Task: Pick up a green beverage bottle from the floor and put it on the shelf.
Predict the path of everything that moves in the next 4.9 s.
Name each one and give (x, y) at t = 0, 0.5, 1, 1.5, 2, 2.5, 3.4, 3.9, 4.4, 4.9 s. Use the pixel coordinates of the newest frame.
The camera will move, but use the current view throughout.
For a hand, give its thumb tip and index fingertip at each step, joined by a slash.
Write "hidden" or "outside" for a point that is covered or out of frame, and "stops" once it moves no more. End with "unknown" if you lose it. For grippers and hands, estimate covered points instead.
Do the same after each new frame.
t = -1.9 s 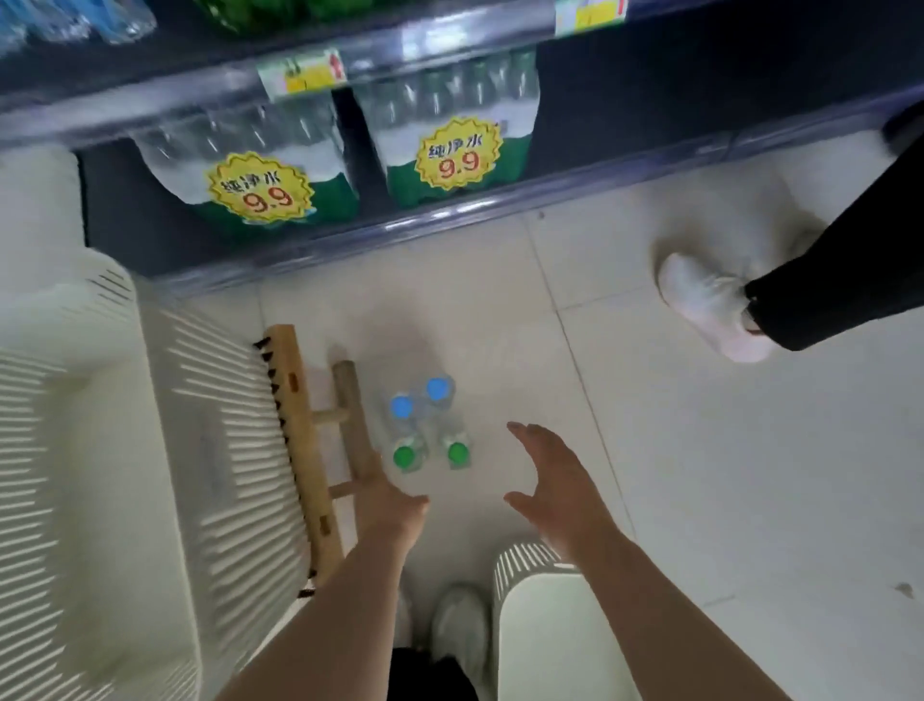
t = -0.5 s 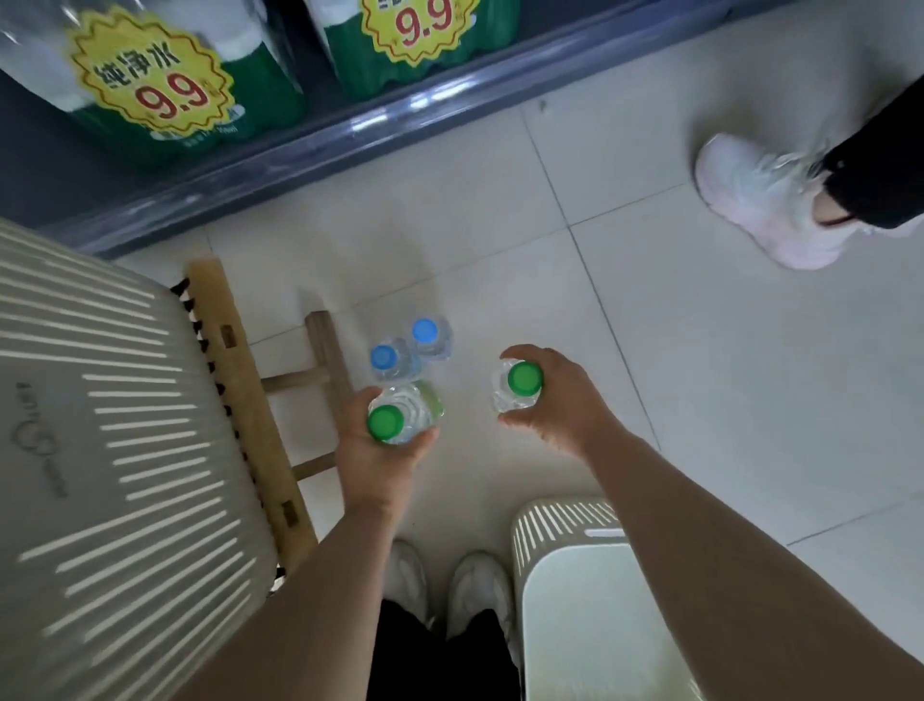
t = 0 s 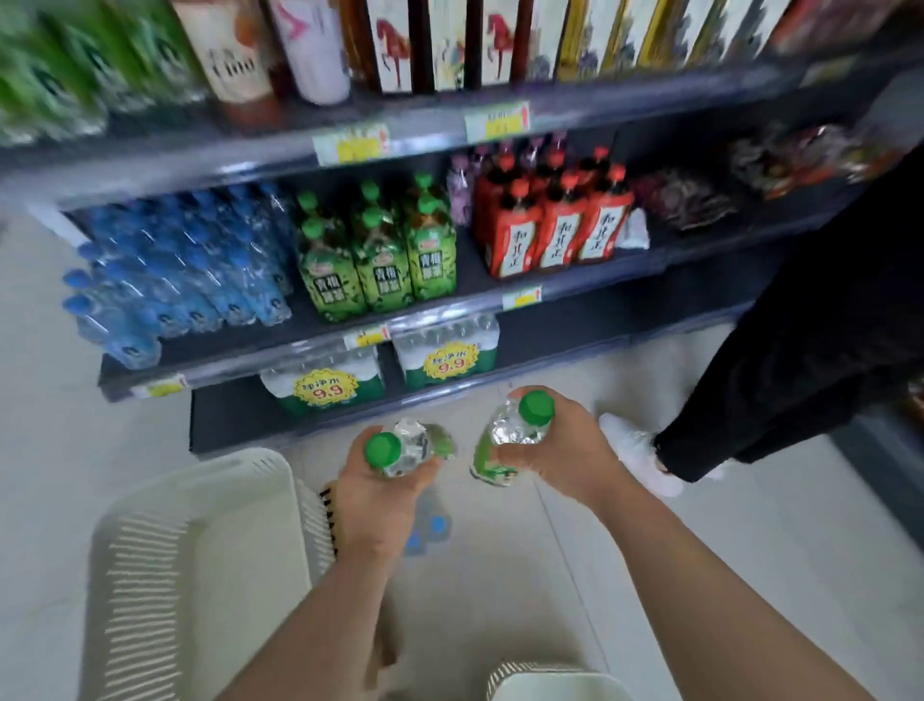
green-capped beverage bottle: (409, 447) outside hidden hidden outside outside (45, 17) stops
green-capped beverage bottle: (511, 437) outside hidden hidden outside outside outside (106, 6) (110, 15) (110, 15)
left hand: (438, 463)/(408, 442) outside unknown
right hand: (495, 459)/(507, 416) outside unknown

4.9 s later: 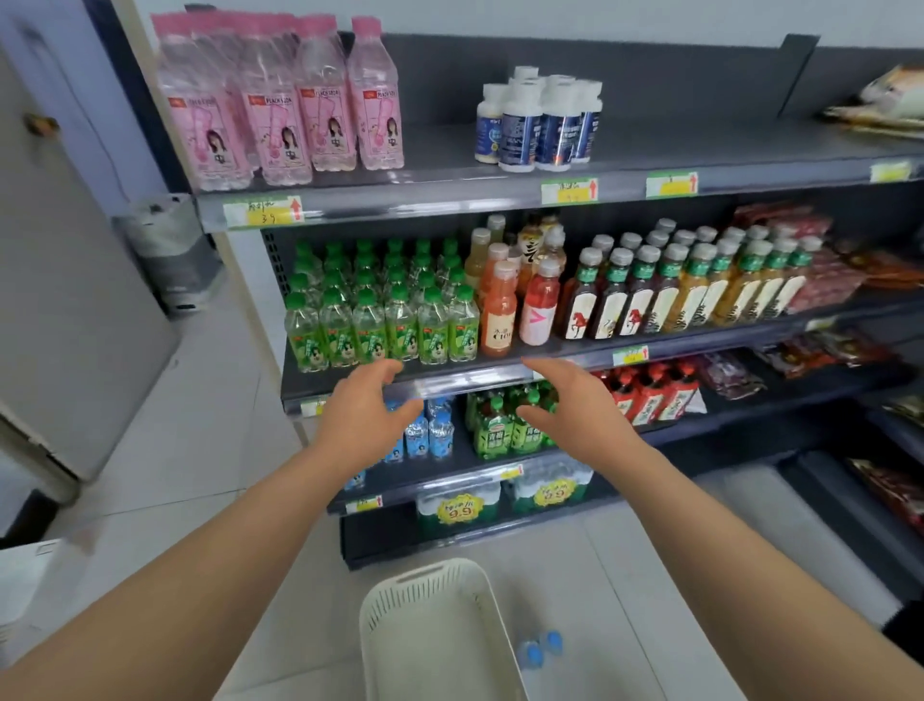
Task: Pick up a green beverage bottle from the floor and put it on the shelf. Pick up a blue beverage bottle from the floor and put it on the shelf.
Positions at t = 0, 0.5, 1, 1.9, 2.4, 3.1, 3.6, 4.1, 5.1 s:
blue-capped beverage bottle: (530, 655) (530, 655) (530, 655) (530, 655) (536, 655) (540, 631) (580, 550) (472, 515) (375, 459)
blue-capped beverage bottle: (553, 643) (553, 643) (553, 643) (553, 643) (553, 643) (581, 629) (630, 548) (540, 497) (429, 472)
left hand: (421, 397)/(399, 362) (471, 491)/(458, 451) (565, 537)/(546, 504) (561, 653)/(533, 614) (539, 668)/(530, 643) (545, 640)/(531, 617) (589, 560)/(567, 540) (482, 520)/(464, 501) (379, 462)/(373, 437)
right hand: (518, 406)/(525, 353) (581, 507)/(594, 456) (661, 549)/(661, 505) (617, 625)/(612, 599) (576, 656)/(572, 624) (579, 637)/(575, 611) (623, 561)/(626, 527) (529, 509)/(538, 474) (423, 476)/(435, 458)

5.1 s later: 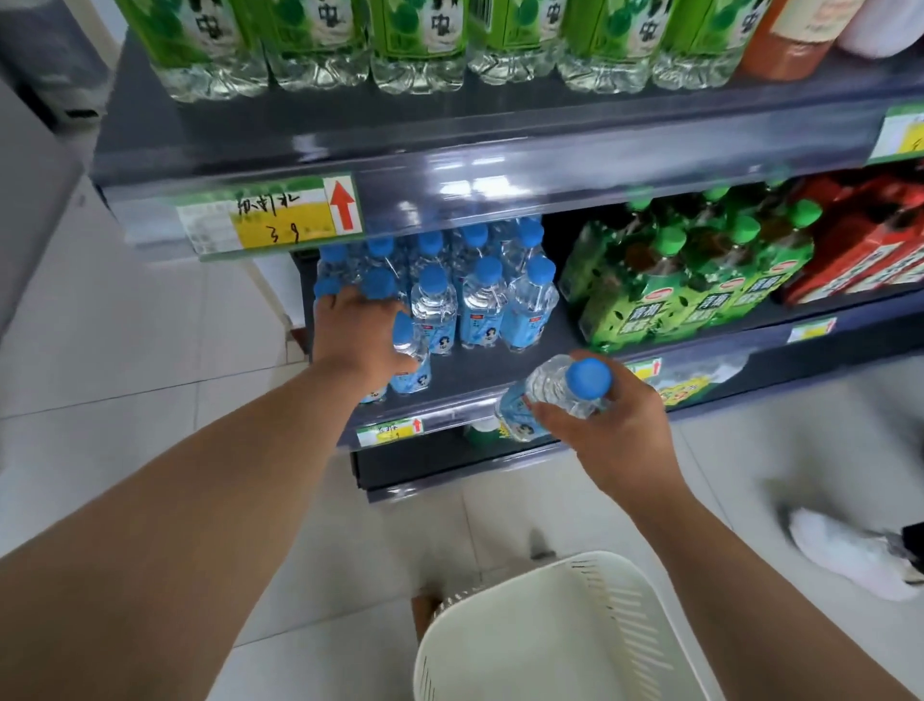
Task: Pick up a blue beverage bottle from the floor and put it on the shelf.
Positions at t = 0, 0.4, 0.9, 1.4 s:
blue-capped beverage bottle: (550, 396) (503, 366) (453, 349) (451, 346)
left hand: (417, 363)/(399, 311) (413, 359)/(383, 301) (360, 355)/(331, 312) (366, 347)/(335, 300)
right hand: (536, 407)/(564, 365) (497, 375)/(522, 338) (450, 361)/(454, 317) (457, 356)/(460, 314)

